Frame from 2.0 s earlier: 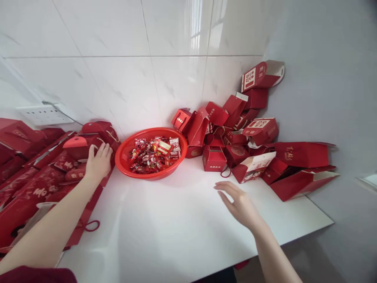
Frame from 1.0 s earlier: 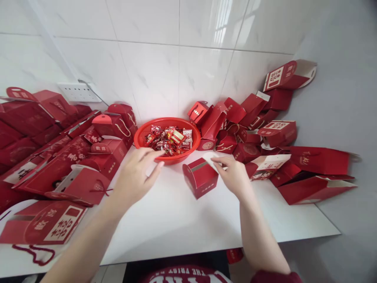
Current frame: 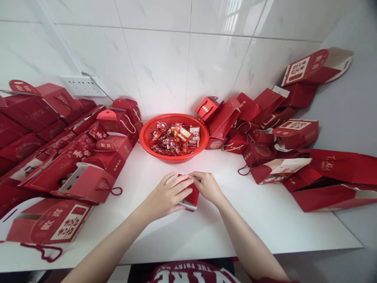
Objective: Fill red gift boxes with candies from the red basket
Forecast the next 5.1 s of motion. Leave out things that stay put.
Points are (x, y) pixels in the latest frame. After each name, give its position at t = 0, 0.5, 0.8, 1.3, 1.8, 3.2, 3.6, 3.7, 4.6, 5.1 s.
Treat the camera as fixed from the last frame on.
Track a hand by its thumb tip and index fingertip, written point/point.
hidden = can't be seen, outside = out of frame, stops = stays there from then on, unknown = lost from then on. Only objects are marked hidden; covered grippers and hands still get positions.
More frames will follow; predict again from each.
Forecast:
small red gift box with rounded flaps: (187, 193) (177, 195) (181, 194) (181, 192) (179, 194) (178, 188) (180, 187) (180, 188) (175, 182) (175, 180)
left hand: (186, 206)/(192, 193) (179, 213)/(176, 176) (175, 212)/(169, 177) (178, 215)/(179, 171) (176, 214)/(179, 174) (178, 204)/(174, 170) (179, 204)/(175, 174) (179, 205)/(174, 175) (174, 197)/(171, 171) (175, 196)/(172, 170)
right hand: (192, 177)/(185, 178) (183, 186)/(179, 186) (197, 184)/(196, 192) (193, 199)/(187, 175) (191, 199)/(185, 180) (192, 188)/(190, 171) (195, 192)/(190, 171) (192, 205)/(191, 171) unknown

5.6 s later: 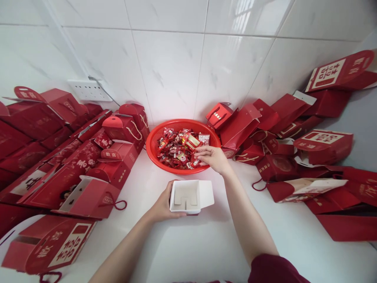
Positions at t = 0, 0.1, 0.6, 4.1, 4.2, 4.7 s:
red wrapped candy: (196, 161) (196, 161) (197, 175) hidden (191, 201) (191, 201)
right hand: (198, 157)/(196, 151) (199, 159)/(196, 153) (200, 162)/(195, 156) outside (159, 184)/(159, 191) (164, 159)/(164, 155)

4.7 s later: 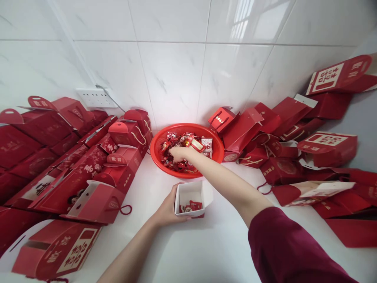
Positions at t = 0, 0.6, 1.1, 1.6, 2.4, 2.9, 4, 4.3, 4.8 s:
small red gift box with rounded flaps: (191, 200) (191, 200) (192, 201) (193, 203) (195, 219) (195, 213) (188, 211) stops
red and white wrapped candy: hidden (176, 154) (195, 164) (186, 198) hidden hidden hidden hidden hidden
left hand: (192, 221)/(186, 185) (191, 221)/(186, 185) (192, 218)/(187, 186) (194, 222)/(187, 188) (189, 240)/(180, 200) (180, 222)/(179, 208) (179, 146)/(176, 143) (173, 156)/(173, 151) (176, 135)/(176, 128)
right hand: (168, 163)/(168, 159) (181, 162)/(176, 161) (195, 170)/(189, 166) (209, 199)/(201, 189) (206, 239)/(215, 195) (206, 231)/(209, 197) (201, 235)/(202, 193) stops

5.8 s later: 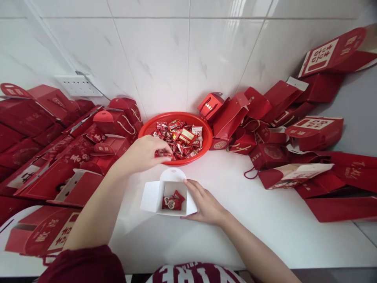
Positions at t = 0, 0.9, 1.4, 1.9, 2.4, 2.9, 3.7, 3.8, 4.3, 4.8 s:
small red gift box with rounded flaps: (173, 196) (175, 194) (177, 193) (178, 192) (176, 199) (167, 200) (137, 188) (137, 184) (89, 133) (101, 138)
small red wrapped candy: (164, 153) (178, 194) hidden hidden hidden hidden hidden hidden hidden hidden
left hand: (171, 157)/(171, 155) (134, 185)/(138, 182) (164, 211)/(172, 192) (165, 203)/(170, 190) (159, 200)/(163, 193) (174, 208)/(172, 186) (141, 188)/(135, 173) (139, 185)/(133, 169) (101, 126)/(80, 118) (116, 131)/(97, 124)
right hand: (183, 221)/(184, 180) (194, 205)/(199, 170) (189, 237)/(184, 186) (184, 197)/(190, 172) (184, 204)/(179, 196) (182, 211)/(173, 201) (180, 210)/(174, 210) (180, 208)/(174, 209) stops

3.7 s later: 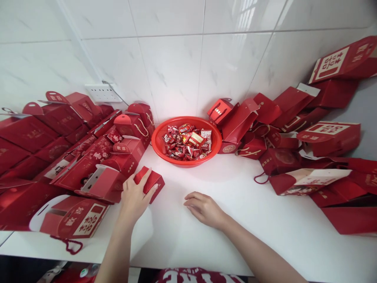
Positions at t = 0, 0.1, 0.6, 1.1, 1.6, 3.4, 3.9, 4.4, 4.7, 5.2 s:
small red gift box with rounded flaps: (150, 184) (149, 180) (111, 132) (119, 137) stops
red gift box with gold emblem and cord handles: (362, 175) (362, 175) (362, 175) (362, 175) (362, 175) outside outside (229, 199) (209, 203) (208, 205)
left hand: (155, 183)/(149, 170) (152, 180)/(147, 166) (123, 126)/(106, 118) (134, 130)/(118, 123) (133, 128)/(121, 123) (183, 190)/(200, 180) unknown
right hand: (191, 206)/(184, 206) (191, 204)/(185, 205) (192, 204)/(186, 204) (192, 203)/(187, 204) (192, 204)/(186, 205) outside outside (253, 190)/(247, 192) (233, 196)/(226, 202) (224, 209)/(213, 209)

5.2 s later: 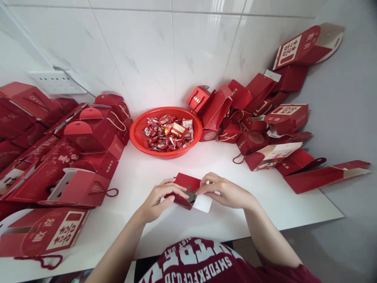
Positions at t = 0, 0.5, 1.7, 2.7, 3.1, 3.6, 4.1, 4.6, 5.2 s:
red gift box with gold emblem and cord handles: (188, 191) (184, 187) (177, 182) (183, 191) (184, 189) (184, 190) (181, 186) (177, 184) (173, 180)
left hand: (176, 194)/(185, 201) (184, 204)/(183, 201) (187, 198)/(185, 196) (185, 204)/(168, 168) (186, 204)/(172, 169) (188, 208)/(172, 168) (184, 202)/(167, 166) (180, 206)/(164, 164) (172, 201)/(162, 162)
right hand: (206, 192)/(196, 195) (198, 189)/(191, 193) (186, 189)/(174, 183) (190, 172)/(189, 168) (190, 163)/(185, 162) (184, 167)/(185, 180) (193, 163)/(184, 166) (185, 203)/(179, 165) (180, 200)/(184, 157)

